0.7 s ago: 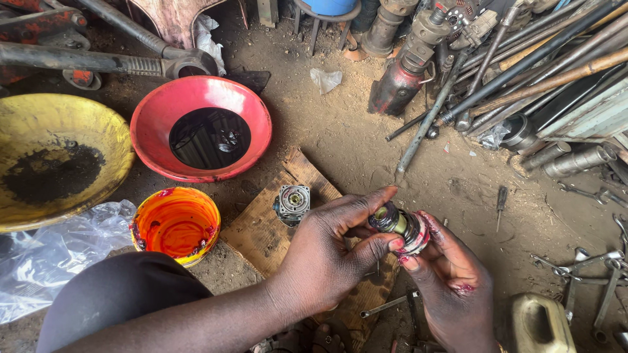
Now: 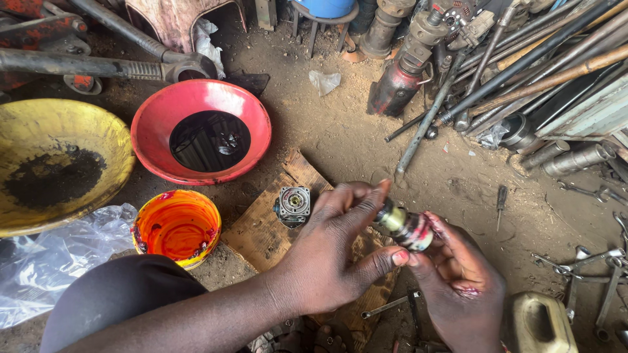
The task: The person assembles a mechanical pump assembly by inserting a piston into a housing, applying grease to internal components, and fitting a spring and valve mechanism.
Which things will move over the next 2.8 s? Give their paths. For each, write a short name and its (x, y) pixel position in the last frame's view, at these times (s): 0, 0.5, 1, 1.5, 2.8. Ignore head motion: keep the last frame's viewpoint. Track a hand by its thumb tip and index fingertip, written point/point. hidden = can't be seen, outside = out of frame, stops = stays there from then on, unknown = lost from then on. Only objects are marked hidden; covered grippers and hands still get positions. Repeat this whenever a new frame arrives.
greased piston and spring assembly: (403, 224) (381, 228) (347, 159) (339, 159) (336, 163)
left hand: (398, 259)/(383, 182) (396, 263)/(368, 199) (357, 173)/(348, 155) (347, 173)/(337, 150) (332, 163)/(336, 161)
right hand: (412, 256)/(431, 214) (388, 268)/(405, 220) (425, 235)/(417, 227) (420, 225)/(410, 237) (397, 238)/(391, 232)

